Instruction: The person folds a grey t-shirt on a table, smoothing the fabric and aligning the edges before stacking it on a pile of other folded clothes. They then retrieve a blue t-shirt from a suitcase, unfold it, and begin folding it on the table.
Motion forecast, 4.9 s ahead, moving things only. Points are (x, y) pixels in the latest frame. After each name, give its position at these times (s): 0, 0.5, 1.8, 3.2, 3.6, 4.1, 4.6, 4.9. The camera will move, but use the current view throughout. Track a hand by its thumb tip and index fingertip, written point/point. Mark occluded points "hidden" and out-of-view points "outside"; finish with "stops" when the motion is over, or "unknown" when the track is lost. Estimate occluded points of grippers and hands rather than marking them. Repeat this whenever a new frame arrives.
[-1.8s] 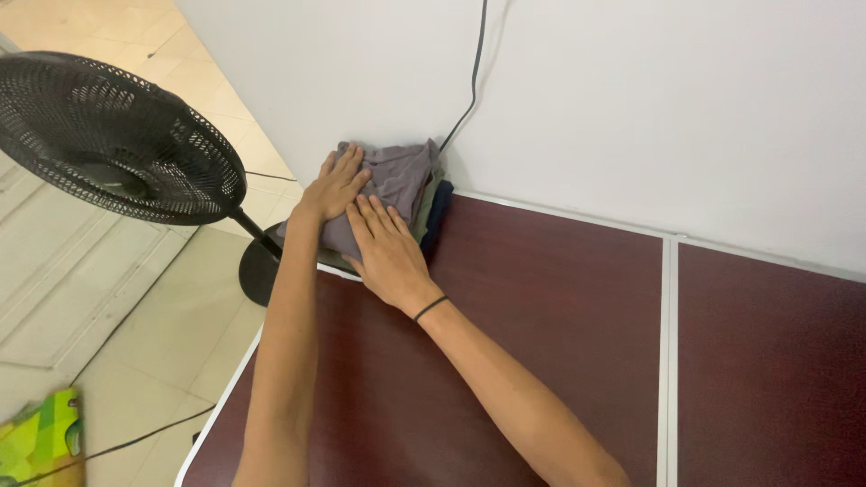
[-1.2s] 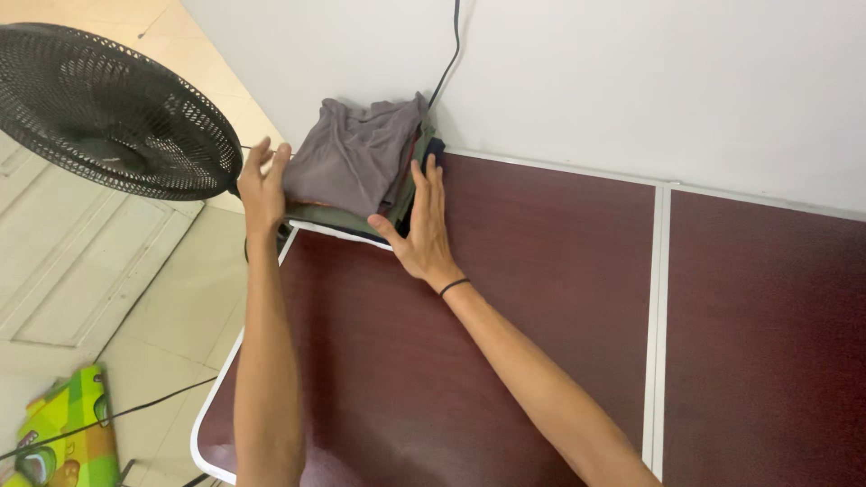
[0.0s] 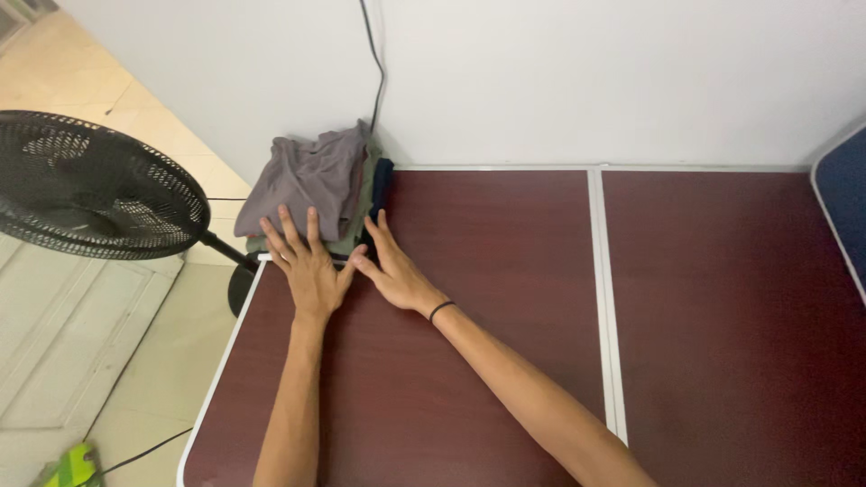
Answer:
left hand: (365, 248)/(309, 207) (475, 249)/(457, 205) outside outside outside outside outside outside
right hand: (357, 256)/(374, 213) (482, 255)/(495, 212) outside outside outside outside outside outside

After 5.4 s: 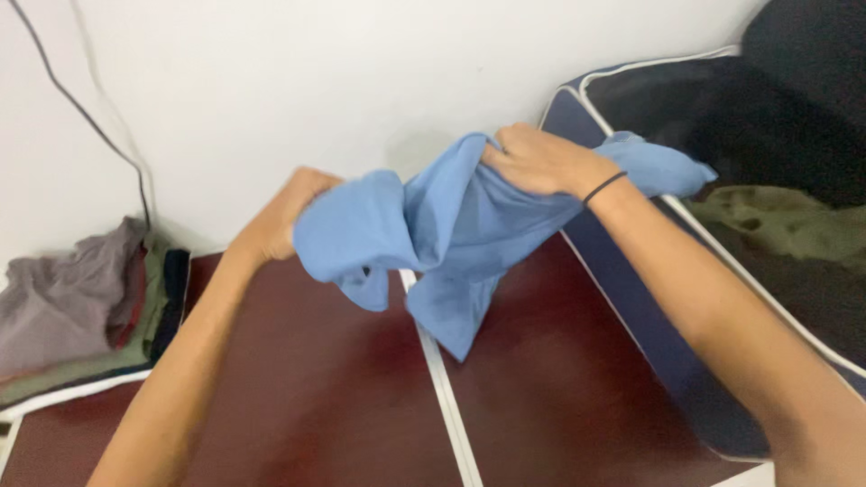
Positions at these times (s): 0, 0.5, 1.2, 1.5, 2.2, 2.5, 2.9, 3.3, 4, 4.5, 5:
blue t-shirt: (460, 223) (411, 342) (426, 316) (413, 291) (424, 306) (424, 305) (424, 307) (433, 293) (430, 291) (421, 290) (419, 285)
left hand: (346, 230)/(352, 218) (283, 419)/(313, 381) (315, 351)/(332, 314) (314, 332)/(316, 308) (324, 339)/(321, 330) (334, 344)/(326, 340) (353, 371)/(342, 331) (356, 362)/(345, 347) (347, 393)/(354, 333) (345, 352)/(335, 335) (331, 347)/(324, 332)
right hand: (474, 150)/(506, 162) (406, 337)/(412, 314) (447, 290)/(450, 281) (451, 252)/(457, 251) (437, 316)/(453, 319) (433, 294)/(437, 291) (437, 298)/(433, 287) (470, 266)/(478, 260) (478, 285)/(459, 267) (473, 278)/(478, 230) (460, 279)/(454, 257)

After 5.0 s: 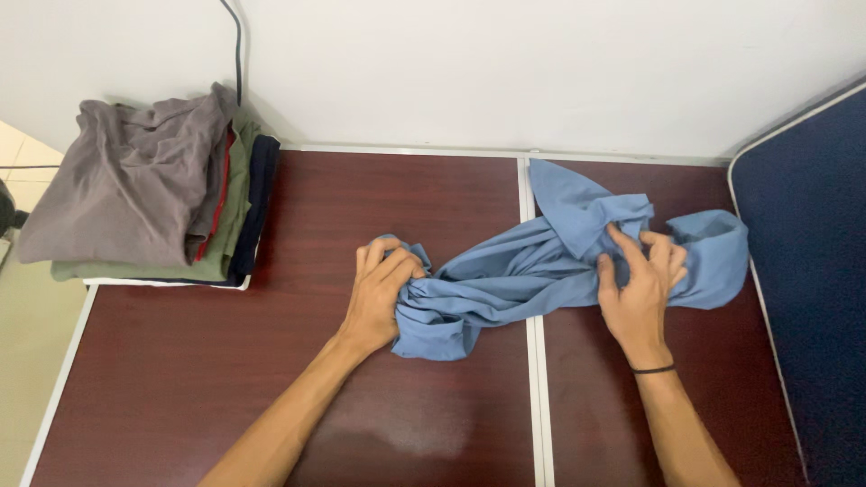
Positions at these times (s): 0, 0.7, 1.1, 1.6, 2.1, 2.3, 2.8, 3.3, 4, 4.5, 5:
blue t-shirt: (558, 260) (527, 250) (483, 228) (466, 264) (468, 263) (467, 253) (476, 249) (474, 263) (482, 260) (487, 266) (468, 269)
left hand: (424, 294)/(423, 276) (391, 260)/(404, 241) (371, 244)/(384, 227) (367, 248)/(379, 231) (376, 268)/(391, 249) (372, 281)/(388, 260) (396, 287)/(413, 264) (402, 284)/(417, 256) (390, 258)/(393, 226) (411, 263)/(407, 227) (414, 262)/(407, 225)
right hand: (602, 261)/(607, 231) (570, 276)/(654, 226) (600, 248)/(625, 242) (609, 250)/(644, 245) (625, 268)/(620, 236) (583, 267)/(632, 222) (525, 289)/(542, 262) (540, 274)/(550, 256) (656, 268)/(644, 279) (581, 277)/(596, 248) (569, 300)/(541, 286)

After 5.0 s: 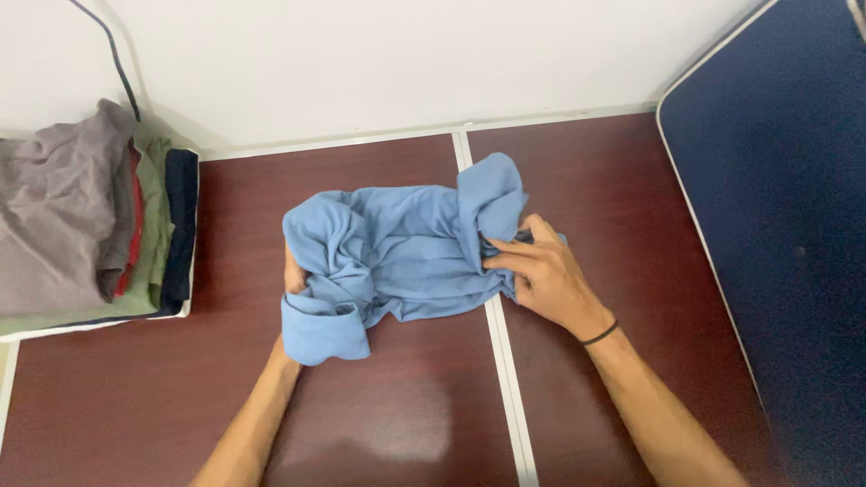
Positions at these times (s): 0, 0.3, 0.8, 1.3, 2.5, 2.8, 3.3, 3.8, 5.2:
blue t-shirt: (413, 254) (444, 240) (466, 230) (461, 228) (497, 220) (486, 234) (447, 269) (440, 329) (437, 302)
left hand: (354, 257)/(343, 220) (354, 261)/(341, 223) (353, 261)/(335, 224) (355, 260)/(334, 220) (390, 260)/(377, 211) (369, 258)/(359, 206) (284, 282)/(308, 206) (284, 277)/(289, 216) (444, 157)/(422, 180)
right hand: (519, 268)/(489, 258) (572, 220)/(574, 192) (540, 232)/(549, 201) (503, 261)/(503, 211) (384, 337)/(392, 285) (413, 331)/(404, 313) (470, 433)/(469, 430) (437, 334)/(433, 317) (557, 137)/(559, 121)

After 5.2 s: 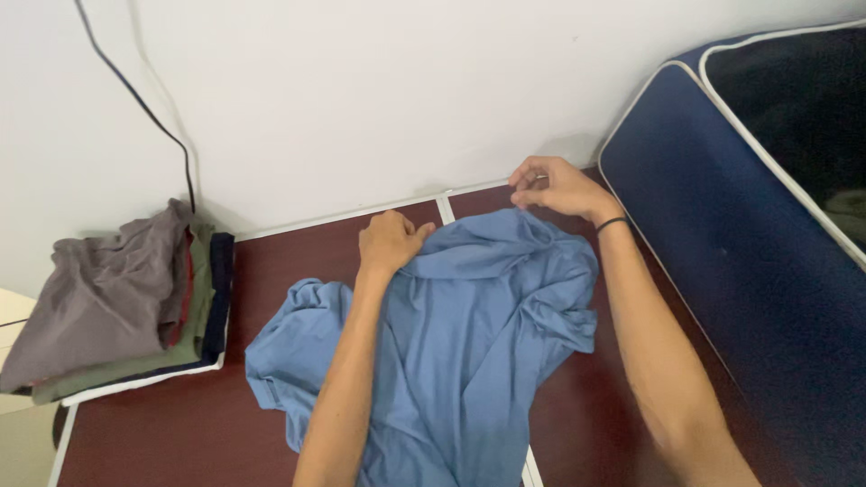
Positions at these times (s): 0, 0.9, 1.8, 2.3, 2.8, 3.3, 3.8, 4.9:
blue t-shirt: (440, 345) (435, 320) (447, 365) (446, 364) (459, 345) (471, 343) (477, 342) (499, 361)
left hand: (430, 223)/(415, 243) (385, 198)/(369, 192) (438, 237)/(430, 215) (451, 257)/(449, 224) (438, 238)/(399, 206) (440, 252)/(432, 195) (429, 245)/(421, 225) (488, 329)/(453, 287)
right hand: (516, 195)/(516, 184) (501, 206)/(509, 196) (499, 315)/(493, 269) (508, 236)/(517, 224) (476, 214)/(486, 207) (488, 223)/(485, 204) (490, 217)/(504, 190) (459, 226)/(474, 184)

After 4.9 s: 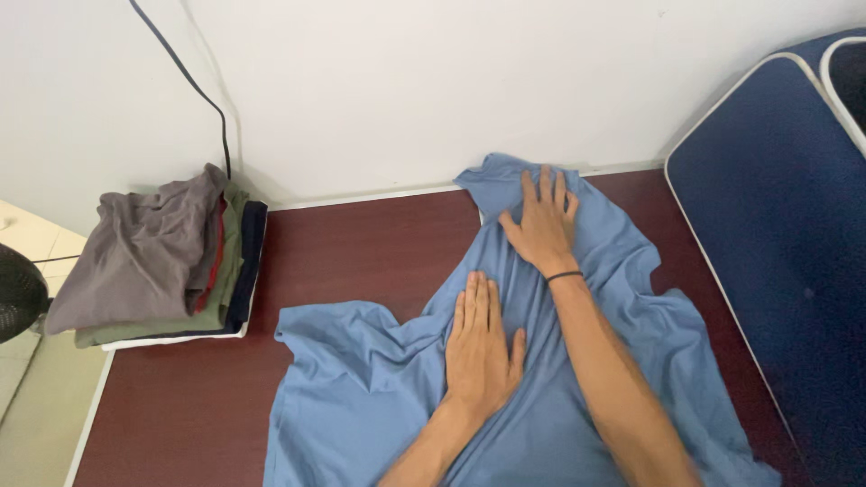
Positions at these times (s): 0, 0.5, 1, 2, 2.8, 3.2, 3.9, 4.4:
blue t-shirt: (528, 365) (480, 377) (432, 396) (491, 344) (468, 361) (430, 367) (458, 367) (443, 370)
left hand: (520, 332)/(488, 282) (405, 342)/(403, 316) (252, 432)/(179, 421) (480, 229)/(448, 186) (461, 223)/(454, 187) (351, 333)/(327, 291) (200, 384)/(119, 370) (490, 252)/(450, 210)
right hand: (503, 214)/(525, 171) (485, 226)/(492, 194) (431, 256)/(456, 207) (522, 230)/(518, 206) (460, 225)/(462, 189) (442, 243)/(451, 192) (441, 247)/(450, 196) (457, 242)/(453, 194)

